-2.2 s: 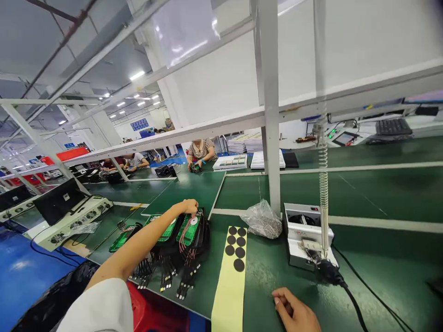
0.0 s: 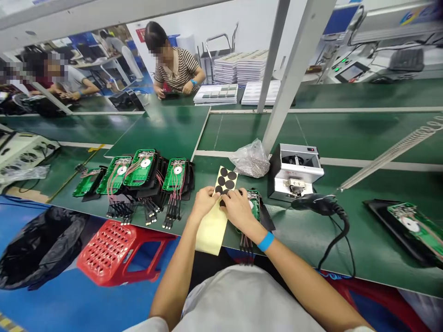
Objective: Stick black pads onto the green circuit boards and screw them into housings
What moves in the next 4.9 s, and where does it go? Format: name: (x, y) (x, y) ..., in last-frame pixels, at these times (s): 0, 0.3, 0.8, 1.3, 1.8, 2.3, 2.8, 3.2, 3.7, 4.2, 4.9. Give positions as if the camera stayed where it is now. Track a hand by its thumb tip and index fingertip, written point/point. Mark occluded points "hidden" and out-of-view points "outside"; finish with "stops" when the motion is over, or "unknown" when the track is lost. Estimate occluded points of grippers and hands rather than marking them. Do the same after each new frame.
green circuit board assembly with cables: (252, 207) (252, 207) (252, 207) (250, 210) (246, 208) (255, 213) stops
yellow backing sheet of pads: (217, 211) (213, 208) (219, 203) (207, 203) stops
round black adhesive pad: (223, 201) (220, 203) (225, 213) (264, 188) (249, 185) (271, 190) (266, 191) (265, 193) (266, 193) (259, 212) (252, 209)
left hand: (219, 193)/(217, 192) (211, 193)/(209, 196) (215, 192)/(211, 195) (228, 204)/(230, 201) (235, 214)/(239, 206) (247, 209)/(248, 191) (248, 204)/(249, 195) (250, 204)/(249, 194) (254, 205)/(250, 192) (251, 198)/(249, 190) (250, 197)/(248, 190)
right hand: (222, 205)/(223, 201) (221, 207)/(219, 202) (232, 220)/(231, 223) (254, 221)/(266, 195) (247, 222)/(251, 192) (256, 216)/(272, 195) (259, 219)/(270, 195) (259, 220)/(269, 198) (257, 220)/(269, 198) (265, 206)/(269, 214) (258, 205)/(260, 214)

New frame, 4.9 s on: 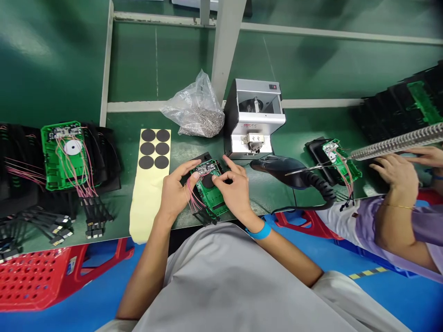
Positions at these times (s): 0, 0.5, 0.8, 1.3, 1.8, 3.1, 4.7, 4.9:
left hand: (201, 172)/(199, 161) (201, 173)/(199, 162) (201, 174)/(199, 162) (206, 176)/(205, 160) (203, 180)/(205, 164) (210, 176)/(208, 161) stops
right hand: (213, 177)/(217, 186) (213, 178)/(216, 186) (213, 178)/(216, 186) (212, 181)/(216, 183) (214, 188)/(216, 189) (220, 193)/(219, 182) (220, 191)/(220, 180) (220, 192)/(221, 176)

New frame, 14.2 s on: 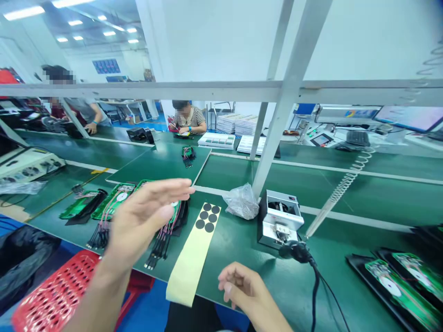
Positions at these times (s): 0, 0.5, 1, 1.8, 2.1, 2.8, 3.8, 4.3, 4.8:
green circuit board assembly with cables: (171, 217) (171, 206) (172, 210) (238, 264) stops
yellow backing sheet of pads: (195, 252) (195, 252) (195, 252) (203, 250) (206, 247) stops
left hand: (178, 207)/(181, 194) (174, 208)/(172, 199) (171, 212)/(171, 202) (202, 231)/(199, 222) (215, 225)/(206, 208) (217, 231)/(208, 212) (243, 265)/(246, 248) (241, 270)/(244, 255) (239, 273)/(242, 257)
right hand: (222, 282)/(220, 283) (180, 216)/(181, 214) (172, 211)/(175, 216) (244, 266)/(244, 272) (253, 270)/(256, 270) (250, 268)/(245, 259) (252, 272)/(248, 253) (249, 267)/(244, 251) (246, 270)/(242, 250)

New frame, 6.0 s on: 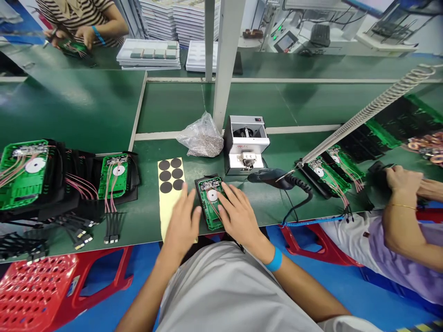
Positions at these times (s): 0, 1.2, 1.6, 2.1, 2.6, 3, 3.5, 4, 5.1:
yellow backing sheet of pads: (172, 201) (177, 203) (178, 203) (180, 203) (179, 206) (178, 207) (177, 206) (179, 209) (176, 203)
round black adhesive pad: (179, 184) (179, 184) (179, 184) (179, 184) (179, 184) (179, 184) (179, 184) (182, 197) (219, 212)
left hand: (197, 206)/(194, 188) (175, 192)/(161, 177) (178, 191)/(166, 174) (180, 181)/(165, 165) (169, 180)/(159, 171) (174, 174)/(163, 163) (175, 169)/(164, 157) (173, 181)/(165, 188) (164, 173)/(159, 160)
right hand: (222, 206)/(216, 193) (209, 209)/(214, 211) (214, 211)/(212, 212) (203, 203)/(202, 197) (185, 219)/(182, 199) (185, 220)/(181, 199) (184, 222)/(181, 199) (181, 211)/(178, 196) (224, 208)/(225, 212)

